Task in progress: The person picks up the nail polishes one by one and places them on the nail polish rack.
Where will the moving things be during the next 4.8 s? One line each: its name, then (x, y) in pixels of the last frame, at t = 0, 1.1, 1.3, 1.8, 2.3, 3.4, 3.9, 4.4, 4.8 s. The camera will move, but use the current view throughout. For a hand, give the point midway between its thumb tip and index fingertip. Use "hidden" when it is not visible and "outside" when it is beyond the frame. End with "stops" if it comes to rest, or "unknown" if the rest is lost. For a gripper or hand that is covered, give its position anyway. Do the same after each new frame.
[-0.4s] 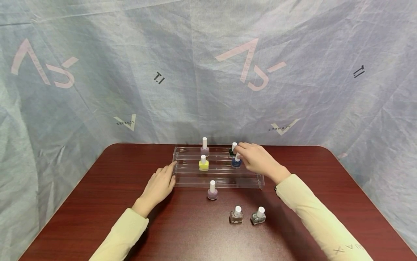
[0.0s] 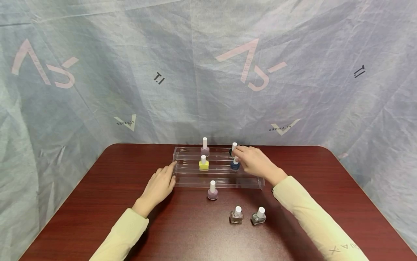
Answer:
right hand: (237, 159) (233, 158) (233, 159) (232, 157) (235, 157) (234, 173) (229, 182) (223, 186) (219, 186)

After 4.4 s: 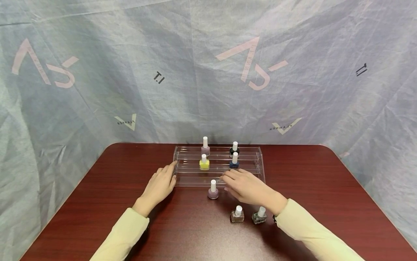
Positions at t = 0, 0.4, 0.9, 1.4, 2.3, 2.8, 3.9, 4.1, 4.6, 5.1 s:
mauve nail polish bottle: (213, 191) (213, 191) (213, 191) (213, 191) (213, 191) (213, 191) (206, 184) (205, 182) (201, 179) (198, 175)
right hand: (224, 186) (219, 186) (215, 184) (213, 184) (213, 184) (213, 184) (209, 177) (208, 176) (204, 174) (201, 170)

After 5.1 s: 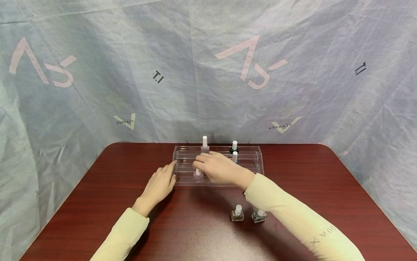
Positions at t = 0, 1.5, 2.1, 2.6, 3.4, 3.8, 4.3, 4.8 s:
right hand: (201, 169) (194, 169) (192, 168) (191, 168) (200, 173) (209, 176) (218, 184) (225, 192)

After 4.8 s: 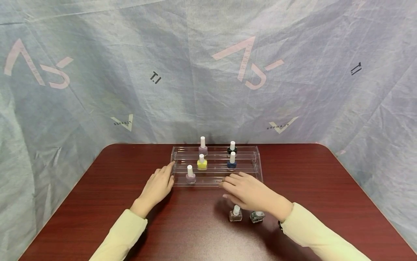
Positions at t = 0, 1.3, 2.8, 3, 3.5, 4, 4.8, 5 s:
gold glitter nail polish bottle: (236, 214) (236, 214) (234, 212) (233, 210) (230, 201) (226, 190) (220, 179) (220, 177)
right hand: (223, 192) (234, 212) (235, 210) (234, 208) (232, 199) (228, 188) (221, 177) (221, 175)

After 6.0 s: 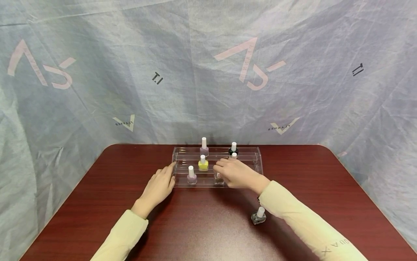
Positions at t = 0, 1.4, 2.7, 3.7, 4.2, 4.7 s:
right hand: (219, 175) (218, 177) (223, 177) (242, 195) (248, 202) (253, 209)

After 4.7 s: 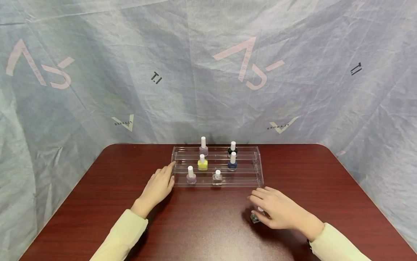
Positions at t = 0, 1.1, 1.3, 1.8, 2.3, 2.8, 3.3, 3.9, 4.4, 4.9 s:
dark glitter nail polish bottle: (257, 215) (258, 216) (258, 216) (257, 216) (257, 214) (255, 207) (253, 198) (251, 185) (250, 177) (248, 174)
right hand: (252, 208) (261, 215) (262, 215) (263, 215) (263, 213) (261, 205) (257, 196) (255, 182) (254, 175) (252, 173)

